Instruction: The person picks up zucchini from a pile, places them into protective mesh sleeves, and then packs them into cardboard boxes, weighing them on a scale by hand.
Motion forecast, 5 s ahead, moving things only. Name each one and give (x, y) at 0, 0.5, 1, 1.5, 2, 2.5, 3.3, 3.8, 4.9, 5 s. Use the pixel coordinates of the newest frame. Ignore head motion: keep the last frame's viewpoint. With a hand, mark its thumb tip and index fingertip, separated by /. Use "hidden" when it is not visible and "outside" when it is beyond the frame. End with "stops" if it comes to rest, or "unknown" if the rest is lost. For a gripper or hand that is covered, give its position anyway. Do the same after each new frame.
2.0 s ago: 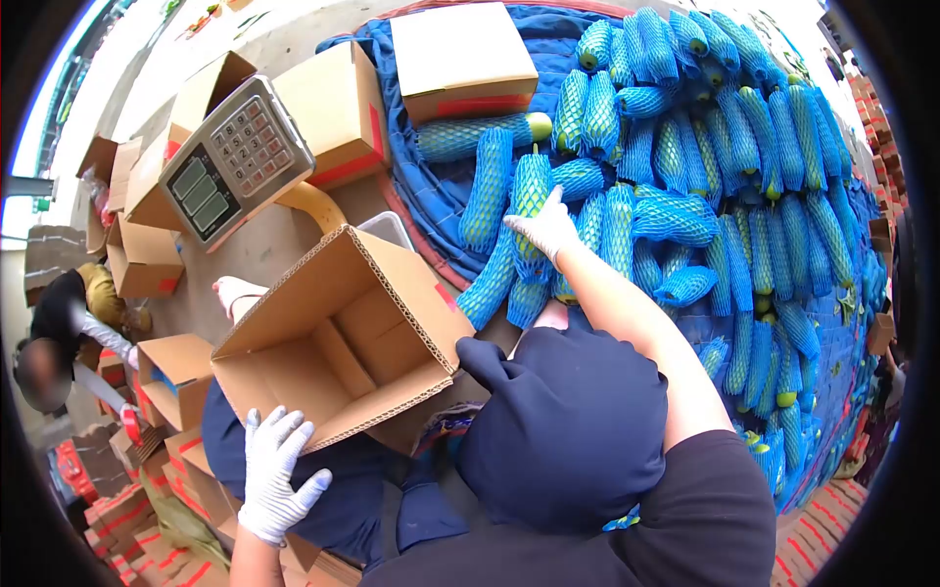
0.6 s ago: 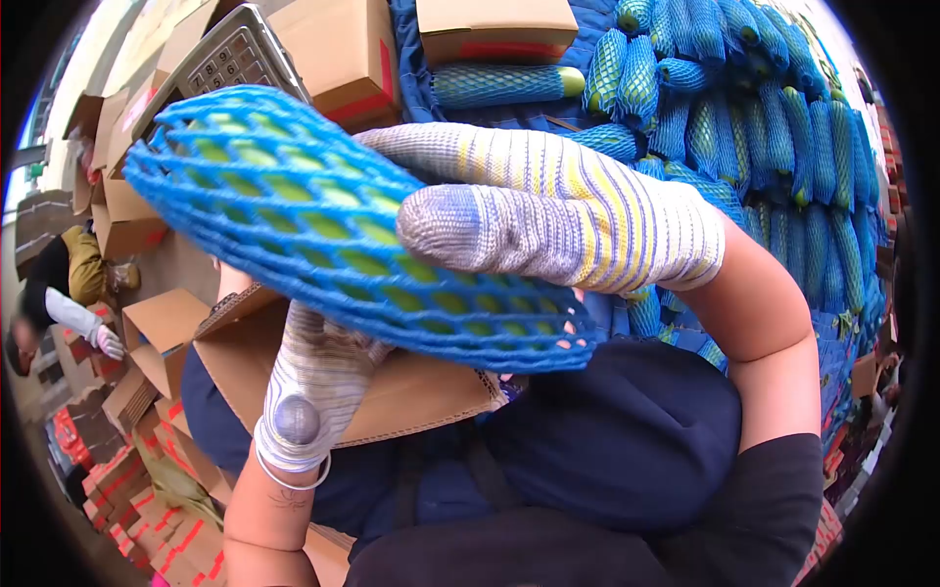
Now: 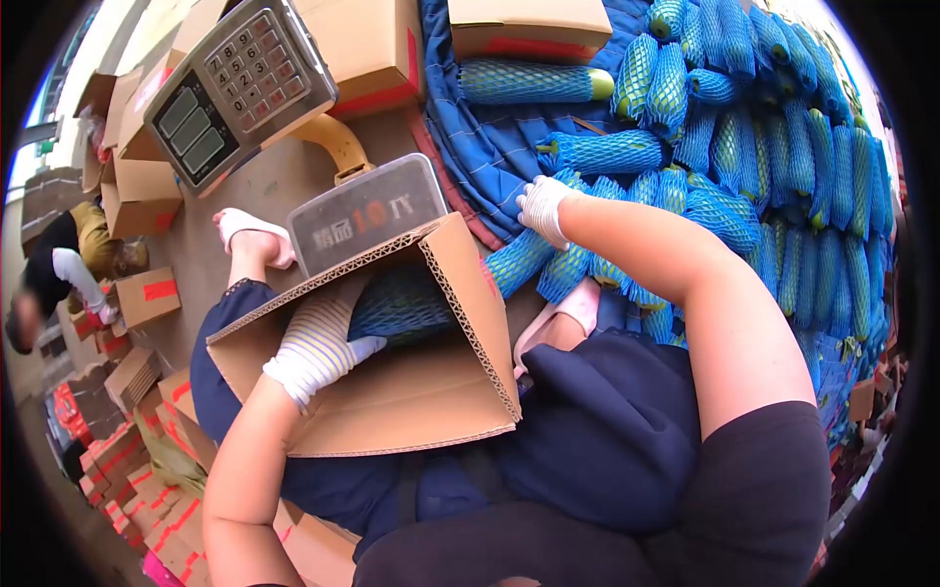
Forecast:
open cardboard box with red tape: (374, 345) (374, 345) (374, 345) (374, 345) (374, 345) (374, 345) (374, 345) (320, 404) (185, 322) (206, 303)
zucchini in blue mesh sleeve: (526, 252) (598, 251) (200, 439) (423, 369) hidden hidden (370, 338) hidden hidden hidden
zucchini in blue mesh sleeve: (664, 227) (664, 227) (664, 227) (664, 235) (444, 368) (400, 366) (384, 391) (365, 435) (365, 435) hidden
zucchini in blue mesh sleeve: (605, 153) (605, 153) (605, 153) (605, 153) (605, 153) (592, 154) (629, 226) (132, 372) stops
left hand: (377, 344)/(369, 270) (347, 367)/(337, 314) (210, 522)/(184, 273) (401, 402)/(403, 337) (345, 557)/(382, 277) (382, 393)/(368, 325) (366, 402)/(345, 343) (313, 466)/(303, 439) (182, 363)/(190, 364) (188, 376)/(197, 374)
right hand: (567, 245)/(533, 218) (613, 276)/(606, 254) (581, 232)/(573, 201) (643, 260)/(686, 235) (745, 295)/(600, 187) (624, 160)/(611, 132) (671, 220)/(639, 208) (313, 400)/(312, 319) (168, 314)/(190, 304) (163, 337)/(183, 324)

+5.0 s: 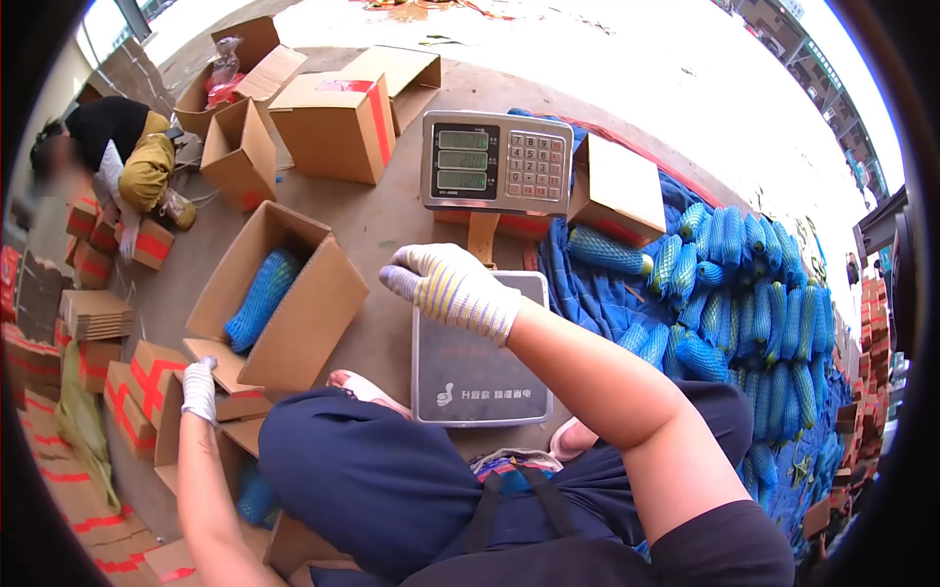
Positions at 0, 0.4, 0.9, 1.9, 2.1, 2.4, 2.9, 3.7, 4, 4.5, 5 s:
open cardboard box with red tape: (276, 301) (230, 307) (234, 298) stops
open cardboard box with red tape: (617, 191) (617, 191) (633, 184) (467, 348) (501, 367) (493, 358) stops
zucchini in blue mesh sleeve: (683, 271) (683, 271) (683, 271) (683, 271) (683, 271) (685, 264) (703, 227) (621, 314) (572, 358) stops
zucchini in blue mesh sleeve: (664, 266) (664, 266) (664, 266) (664, 266) (664, 266) (664, 266) (673, 255) (463, 358) (461, 346) (558, 348) (679, 343)
zucchini in blue mesh sleeve: (707, 360) (707, 360) (707, 360) (707, 360) (707, 360) (707, 360) (707, 360) (707, 360) (707, 360) (716, 335) (708, 248)
zucchini in blue mesh sleeve: hidden hidden hidden (697, 347) (697, 347) (697, 347) (697, 347) (697, 347) (697, 347) (697, 347) (673, 366)
left hand: (214, 354)/(219, 360) (227, 329)/(249, 340) (392, 295)/(388, 298) (514, 422)/(520, 405) (614, 401)/(592, 386) (706, 247)/(694, 251) (722, 229)/(698, 233) (517, 418)/(506, 389) (475, 393)/(479, 360) (723, 344)/(702, 316) (684, 304)/(675, 254)
right hand: (394, 277)/(405, 283) (596, 244)/(600, 240) (652, 209)/(650, 207) (693, 325)/(701, 294) (693, 296)/(702, 290) (676, 272)/(701, 276) (655, 270)/(680, 262) (510, 324)/(506, 328) (696, 285)/(698, 263) (705, 346)/(719, 327) (666, 373)/(674, 361)

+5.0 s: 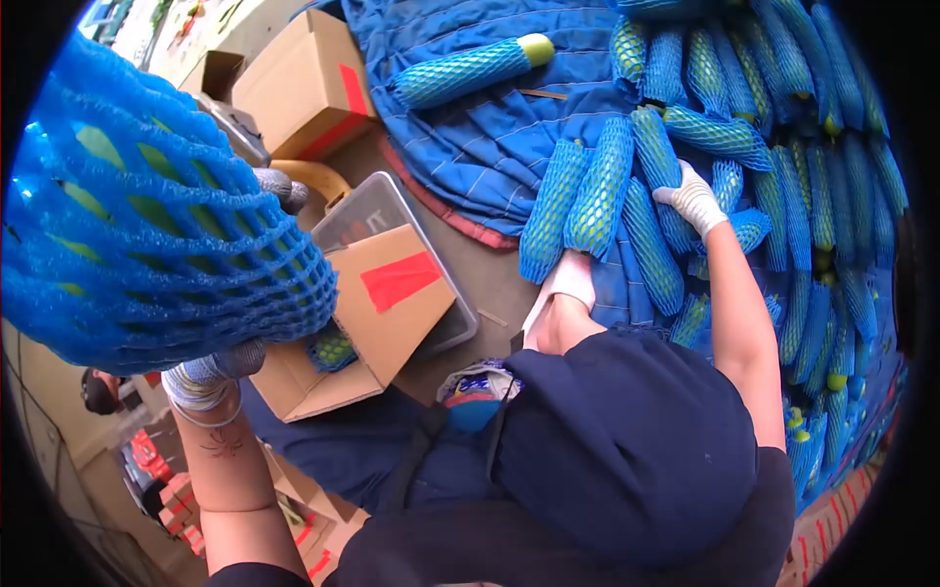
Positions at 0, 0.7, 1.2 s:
zucchini in blue mesh sleeve: (162, 235) (345, 352) (350, 361)
zucchini in blue mesh sleeve: (664, 176) (209, 421) (228, 502)
left hand: (261, 306)/(233, 203) (327, 363)/(321, 324) (356, 313)/(365, 296)
right hand: (655, 193)/(670, 162) (294, 534)/(303, 257) outside/(295, 441)

